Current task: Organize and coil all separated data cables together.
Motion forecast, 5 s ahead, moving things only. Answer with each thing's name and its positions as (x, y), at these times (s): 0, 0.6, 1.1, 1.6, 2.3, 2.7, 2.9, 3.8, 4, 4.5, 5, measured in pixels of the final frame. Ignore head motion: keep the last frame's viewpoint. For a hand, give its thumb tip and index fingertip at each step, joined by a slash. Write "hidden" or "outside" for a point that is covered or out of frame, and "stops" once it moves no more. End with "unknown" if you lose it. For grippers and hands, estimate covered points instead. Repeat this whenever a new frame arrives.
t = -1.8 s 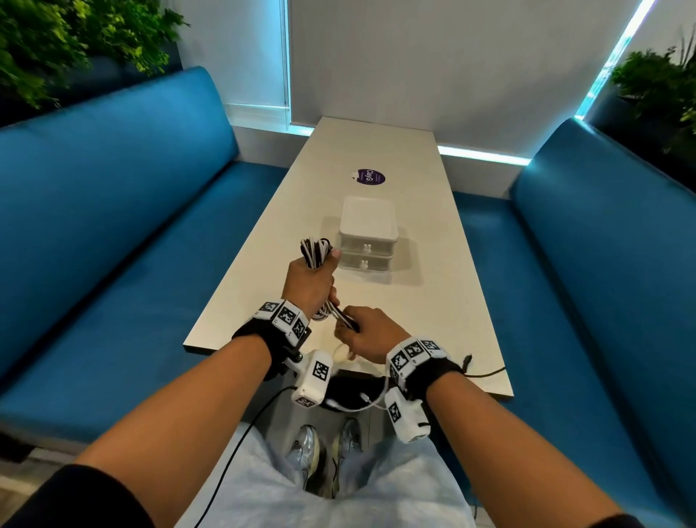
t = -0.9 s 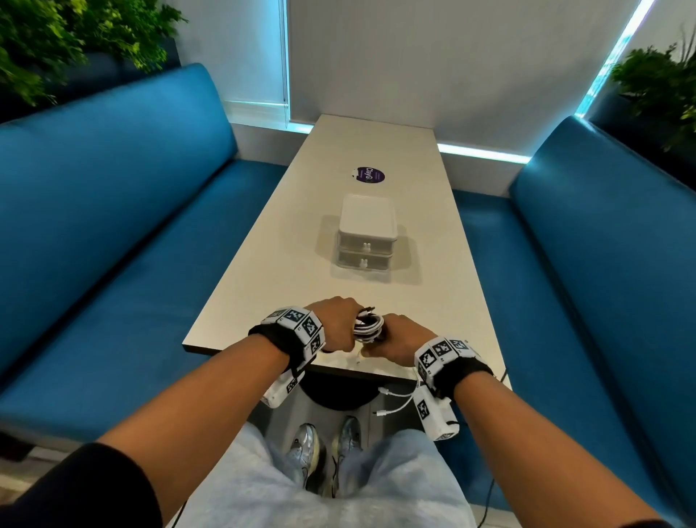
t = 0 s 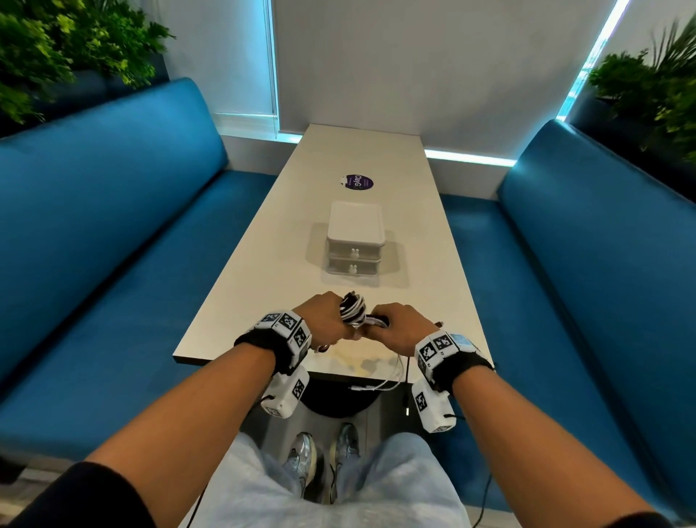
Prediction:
bundle of black and white cables: (351, 312) (338, 298) (339, 298) (353, 305) (344, 293) (350, 317) (356, 322) (355, 323) (354, 324) (360, 330) (342, 305)
left hand: (360, 336)/(349, 330) (351, 310)/(336, 316) (359, 302)/(345, 313) (374, 315)/(369, 309) (364, 297)/(363, 276) (370, 330)/(372, 321) (370, 338)/(372, 335) (344, 341)/(342, 322) (344, 342)/(347, 328) (355, 352)/(345, 336) (355, 315)/(350, 318)
right hand: (360, 330)/(374, 333) (379, 325)/(389, 339) (368, 328)/(374, 334) (356, 343)/(361, 348) (357, 346)/(361, 350) (346, 361)/(356, 348) (349, 362)/(356, 349) (357, 359)/(357, 331) (353, 357)/(355, 327) (367, 355)/(370, 333) (352, 335)/(343, 342)

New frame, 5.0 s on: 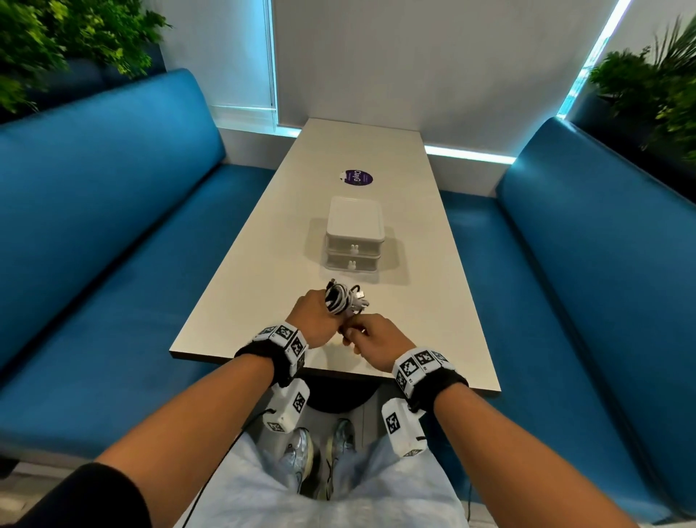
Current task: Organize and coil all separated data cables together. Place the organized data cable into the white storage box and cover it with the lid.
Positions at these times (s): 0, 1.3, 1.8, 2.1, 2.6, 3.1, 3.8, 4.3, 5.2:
bundle of black and white cables: (341, 302) (348, 324) (349, 332) (352, 334) (367, 345) (355, 332) (355, 344) (352, 326) (364, 263)
left hand: (355, 311)/(350, 315) (362, 348)/(368, 330) (350, 362)/(344, 350) (349, 345)/(349, 333) (358, 346)/(359, 327) (342, 351)/(338, 339) (340, 335)/(346, 318) (336, 321)/(340, 317) (331, 300)/(324, 282)
right hand: (351, 332)/(342, 339) (354, 346)/(371, 363) (365, 368)/(365, 360) (380, 327)/(368, 327) (348, 376)/(352, 360) (351, 358)/(352, 339) (329, 370)/(345, 353) (353, 340)/(358, 334) (376, 274)/(378, 265)

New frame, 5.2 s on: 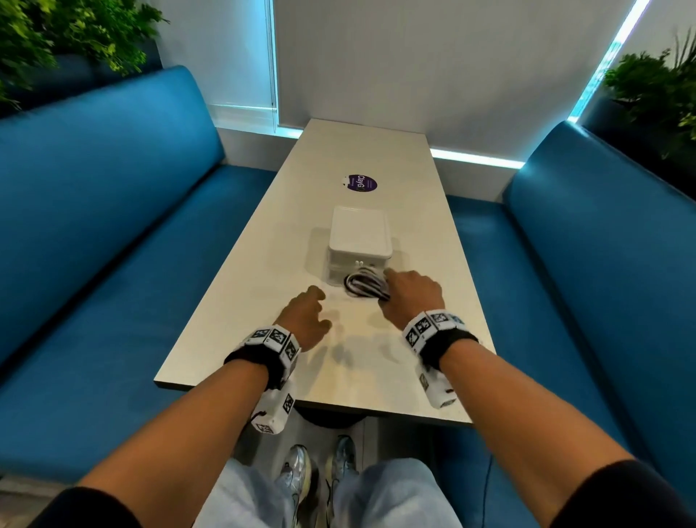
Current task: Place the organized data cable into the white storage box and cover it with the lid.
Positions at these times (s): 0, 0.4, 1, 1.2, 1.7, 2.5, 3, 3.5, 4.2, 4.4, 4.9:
bundle of black and white cables: (370, 284) (360, 262) (369, 305) (372, 307) (371, 305) (369, 305) (369, 302) (344, 354) (345, 352) (342, 348) (338, 349)
white storage box with drawers: (360, 242) (356, 240) (359, 283) (355, 288) stops
clear plastic drawer: (343, 277) (343, 277) (355, 333) (354, 336) (353, 348) (354, 363) (346, 373) stops
left hand: (333, 324)/(325, 303) (320, 317)/(327, 319) (351, 339)/(333, 346) (360, 341)/(341, 355) (349, 349)/(324, 369) (324, 358)/(309, 358) (322, 338)/(323, 286) (330, 330)/(336, 291) (330, 348)/(337, 296) (323, 346)/(337, 295) (328, 340)/(334, 294)
right hand: (384, 296)/(385, 286) (377, 276)/(372, 269) (388, 317)/(384, 312) (387, 321)/(384, 314) (384, 323)/(383, 314) (387, 323)/(383, 316) (384, 317)/(385, 312) (355, 364)/(368, 364) (348, 355)/(353, 362) (347, 361)/(350, 359) (342, 337)/(362, 330)

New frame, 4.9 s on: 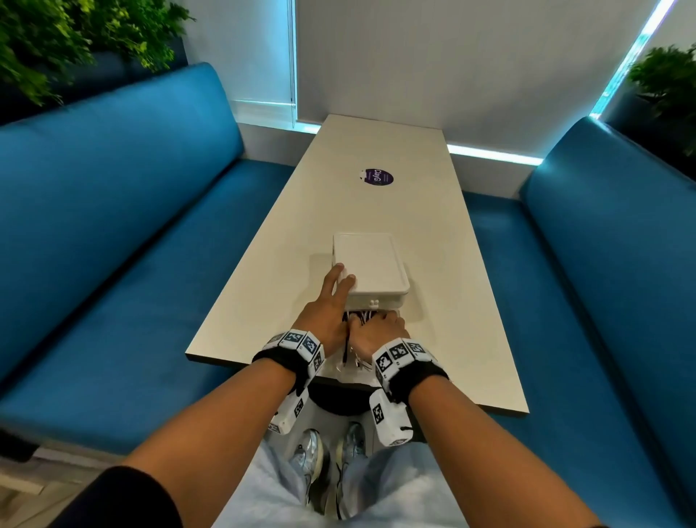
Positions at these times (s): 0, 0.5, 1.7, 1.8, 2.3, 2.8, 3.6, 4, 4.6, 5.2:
bundle of black and white cables: (355, 331) (361, 340) (363, 338) (365, 334) (366, 330) (364, 333) (370, 328) (367, 323) stops
clear plastic drawer: (353, 353) (353, 353) (353, 353) (353, 353) (353, 353) (364, 347) (371, 338) (369, 331) stops
left hand: (346, 322)/(352, 278) (345, 318)/(351, 279) (354, 311)/(351, 263) (350, 310)/(351, 263) (367, 334)/(353, 263) (363, 341)/(357, 270) (353, 357)/(357, 270) (351, 339)/(355, 266) (353, 334)/(356, 266) (344, 319)/(360, 267)
right hand: (359, 319)/(377, 314) (373, 326)/(374, 329) (364, 319)/(394, 322) (364, 314)/(394, 319) (373, 324)/(401, 336) (363, 317)/(396, 319) (368, 345)/(398, 316) (387, 322)/(414, 317) (367, 314)/(402, 303) (377, 322)/(402, 310)

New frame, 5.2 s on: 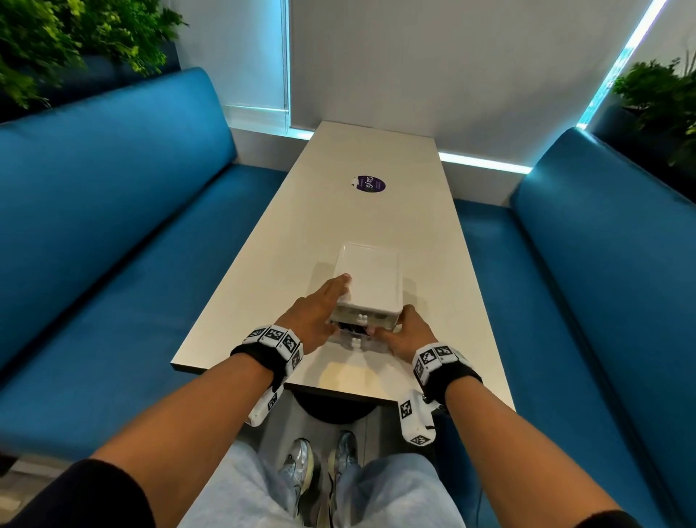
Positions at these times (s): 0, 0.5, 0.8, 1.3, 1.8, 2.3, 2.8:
left hand: (334, 328)/(350, 276) (320, 325)/(330, 273) (327, 321)/(328, 328) (335, 340)/(328, 329) (337, 335)/(329, 319) (334, 331)/(329, 317) (331, 329)/(329, 319)
right hand: (367, 331)/(392, 319) (371, 331)/(391, 320) (372, 330)/(390, 321) (374, 334)/(395, 319) (382, 342)/(392, 323) (380, 339)/(391, 325) (386, 336)/(390, 324)

